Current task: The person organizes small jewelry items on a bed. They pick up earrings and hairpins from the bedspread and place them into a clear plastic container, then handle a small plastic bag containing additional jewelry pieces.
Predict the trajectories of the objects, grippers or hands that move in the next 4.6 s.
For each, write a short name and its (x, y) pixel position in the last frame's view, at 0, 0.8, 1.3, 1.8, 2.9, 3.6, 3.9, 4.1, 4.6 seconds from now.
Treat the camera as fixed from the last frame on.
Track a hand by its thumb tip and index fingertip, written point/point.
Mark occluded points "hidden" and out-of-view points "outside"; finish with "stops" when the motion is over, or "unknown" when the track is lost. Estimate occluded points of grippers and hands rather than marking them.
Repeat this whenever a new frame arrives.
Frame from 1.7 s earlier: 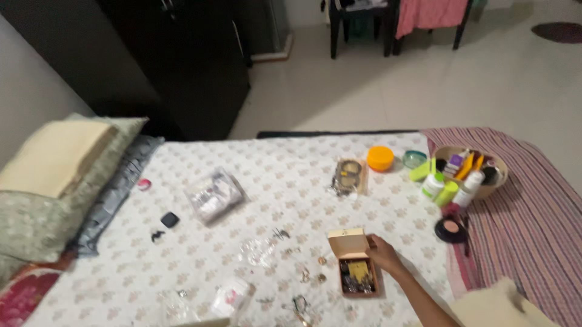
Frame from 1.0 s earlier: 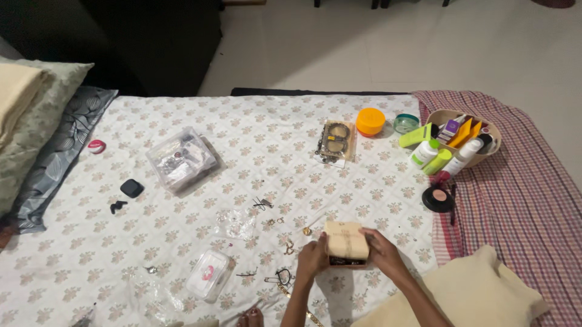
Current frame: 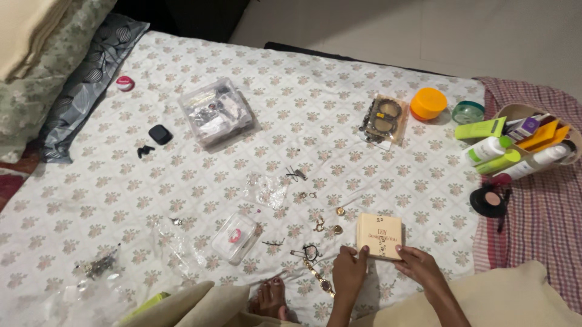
cream cardboard jewelry box: (380, 237) (379, 239) (401, 226) (467, 218) (449, 205) stops
small clear plastic container with pink sticker: (236, 238) (236, 238) (236, 238) (236, 238) (236, 238) (236, 238) (236, 238) (240, 234) (252, 236)
left hand: (366, 248)/(354, 255) (363, 251)/(354, 257) (371, 254)/(365, 265) (261, 306)/(269, 293) (292, 291)/(280, 268) (285, 310)/(278, 284) (262, 267)/(253, 236) (247, 259)/(224, 221) (251, 255)/(230, 223)
right hand: (400, 249)/(398, 252) (399, 248)/(394, 254) (415, 238)/(407, 241) (475, 232)/(467, 236) (467, 245)/(464, 236) (377, 274)/(378, 266) (372, 265)/(373, 263) (369, 265)/(369, 265) (353, 255)/(352, 245)

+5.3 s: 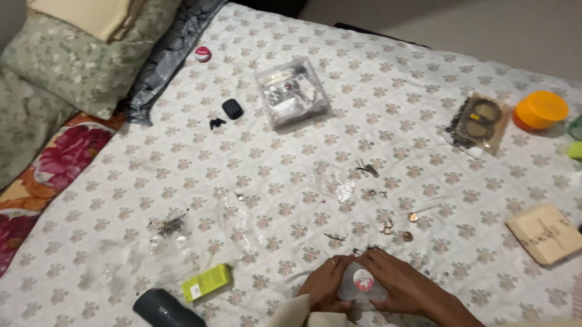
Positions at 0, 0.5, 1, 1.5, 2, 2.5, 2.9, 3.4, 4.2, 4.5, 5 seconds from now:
small clear plastic container with pink sticker: (361, 282) (337, 274) (319, 270) (315, 251) (309, 263) (312, 262) (319, 237) (318, 232) (319, 228) stops
left hand: (349, 306)/(351, 255) (317, 276)/(320, 241) (310, 292)/(304, 247) (303, 266)/(292, 242) (312, 282)/(299, 236) (321, 274)/(301, 236) (318, 259)/(296, 222) (318, 250)/(297, 220) (316, 244)/(299, 210) (319, 248)/(305, 215) (320, 248)/(306, 214)
right hand: (375, 304)/(355, 259) (360, 296)/(335, 254) (340, 288)/(321, 248) (323, 275)/(320, 232) (327, 270)/(310, 239) (323, 274)/(315, 243) (317, 251)/(308, 225) (339, 241)/(344, 229) (337, 235)/(342, 233) (337, 241)/(341, 239) (338, 242)/(342, 239)

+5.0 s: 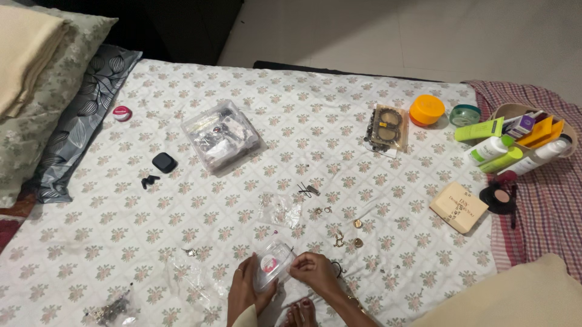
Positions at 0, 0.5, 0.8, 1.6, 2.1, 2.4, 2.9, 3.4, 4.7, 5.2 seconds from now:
small clear plastic container with pink sticker: (272, 263) (267, 260) (262, 256) (266, 257) (260, 245) (253, 251) (250, 251) (266, 255) (258, 276) (262, 276)
round gold earring: (357, 223) (357, 223) (357, 223) (357, 223) (357, 223) (354, 220) (357, 238) (304, 254) (245, 291) (250, 285)
round gold earring: (358, 243) (358, 243) (358, 243) (358, 243) (358, 243) (358, 243) (352, 243) (295, 256) (251, 296) (253, 293)
left hand: (273, 283)/(253, 252) (270, 274)/(251, 255) (270, 265)/(250, 253) (274, 268)/(248, 251) (238, 260)/(235, 239) (232, 258)/(229, 243) (226, 256)/(229, 248) (248, 260)/(248, 248) (214, 278)/(230, 270) (226, 281)/(235, 270)
right hand: (290, 272)/(293, 268) (286, 261)/(289, 251) (280, 249)/(282, 245) (274, 244)/(272, 239) (277, 241)/(274, 228) (351, 221)/(346, 217) (355, 242)/(349, 236) (293, 264)/(290, 253) (337, 281)/(339, 267) (336, 280)/(338, 278)

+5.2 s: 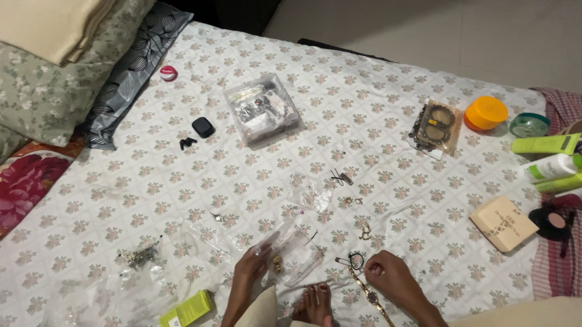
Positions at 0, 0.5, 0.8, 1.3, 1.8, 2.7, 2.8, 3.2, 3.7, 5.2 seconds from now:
small clear plastic container with pink sticker: (291, 254) (299, 252) (299, 256) (302, 256) (304, 255) (298, 253) (298, 254) (298, 254) (300, 255) (291, 257)
round gold earring: (276, 262) (289, 263) (288, 263) (285, 264) (289, 262) (281, 263) (281, 263) (282, 263) (288, 263) (276, 266)
round gold earring: (278, 269) (292, 271) (291, 271) (289, 272) (293, 270) (285, 270) (285, 271) (285, 271) (292, 270) (281, 273)
gold hoop earrings: (366, 233) (366, 233) (366, 233) (366, 233) (366, 233) (366, 233) (366, 236) (373, 238) (303, 266) (284, 261)
left hand: (257, 253)/(265, 244) (274, 254)/(279, 247) (274, 256)/(281, 248) (272, 255)/(280, 249) (276, 254)/(283, 249) (268, 255)/(276, 246) (269, 255)/(276, 247) (268, 254)/(275, 248) (272, 253)/(279, 246) (258, 256)/(267, 248)
right hand: (365, 273)/(368, 271) (308, 273)/(309, 270) (319, 266)/(315, 263) (370, 274)/(371, 263) (339, 267)/(340, 269) (365, 243)/(362, 225) (365, 243)/(363, 227) (369, 240)/(370, 233) (331, 256)/(328, 254) (363, 244)/(361, 239)

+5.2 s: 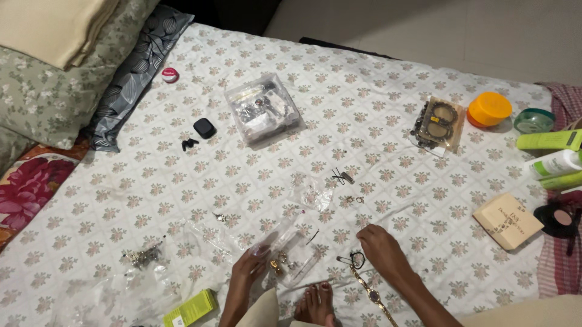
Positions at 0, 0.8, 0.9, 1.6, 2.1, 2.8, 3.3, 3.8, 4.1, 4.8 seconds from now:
small clear plastic container with pink sticker: (289, 255) (276, 252) (275, 251) (279, 254) (283, 254) (287, 253) (289, 251) (284, 253) stops
round gold earring: (274, 264) (262, 264) (261, 263) (266, 264) (273, 262) (278, 263) (275, 261) (270, 263) stops
round gold earring: (279, 271) (267, 270) (267, 270) (270, 270) (278, 268) (282, 269) (281, 268) (275, 270) stops
gold hoop earrings: (283, 259) (271, 257) (270, 257) (272, 256) (282, 254) (288, 252) (285, 251) (280, 253) stops
small silver ring earrings: (354, 199) (358, 198) (356, 197) (350, 201) (300, 246) hidden hidden hidden hidden hidden
left hand: (256, 254)/(265, 246) (241, 252)/(252, 247) (237, 252)/(252, 248) (245, 253)/(257, 248) (253, 249)/(265, 243) (258, 250)/(268, 244) (253, 249)/(265, 245) (247, 250)/(256, 245) stops
right hand: (362, 240)/(359, 236) (356, 201)/(358, 198) (356, 200)/(356, 199) (347, 207)/(350, 204) (298, 252)/(301, 250) (318, 211)/(301, 224) (401, 224)/(382, 220) (432, 267)/(429, 265) (420, 273)/(426, 265) (425, 254)/(411, 257)

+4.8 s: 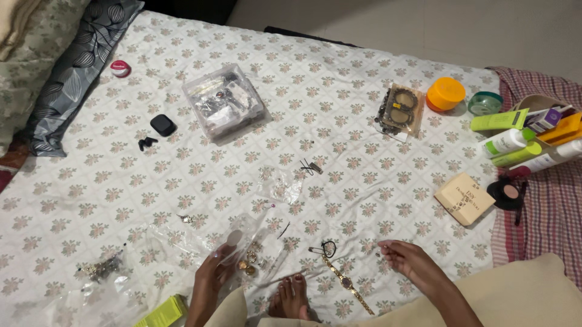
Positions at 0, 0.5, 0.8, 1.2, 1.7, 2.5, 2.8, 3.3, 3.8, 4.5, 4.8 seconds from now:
small clear plastic container with pink sticker: (254, 255) (243, 256) (242, 257) (260, 259) (248, 268) (186, 271) (213, 265) (224, 262) (240, 262) (253, 260) (239, 263)
round gold earring: (243, 265) (230, 270) (230, 270) (246, 276) (240, 286) (175, 286) (200, 280) (210, 273) (224, 274) (251, 275) (233, 285)
round gold earring: (250, 271) (237, 277) (236, 277) (252, 283) (246, 293) (183, 293) (206, 286) (217, 280) (231, 281) (261, 280) (245, 280)
gold hoop earrings: (252, 254) (241, 259) (240, 258) (256, 266) (251, 276) (185, 271) (210, 264) (220, 258) (235, 259) (251, 258) (234, 263)
metal safety pin: (315, 251) (315, 251) (315, 251) (315, 251) (315, 251) hidden hidden (331, 246) hidden hidden hidden
left hand: (215, 254)/(228, 247) (201, 260)/(215, 252) (199, 261)/(213, 253) (216, 265)/(230, 258) (211, 272)/(227, 264) (131, 286)/(151, 271) (162, 272)/(178, 261) (173, 267)/(191, 254) (192, 263)/(209, 253) (213, 258)/(231, 249) (190, 264)/(209, 253)
right hand: (392, 242)/(380, 245) (395, 243)/(380, 229) (387, 247)/(372, 222) (324, 253)/(318, 247) (267, 274)/(258, 268) (302, 255)/(303, 244) (318, 249)/(318, 246) (334, 253)/(335, 241) (299, 271)/(290, 256) (283, 269)/(271, 255) (341, 234)/(333, 226)

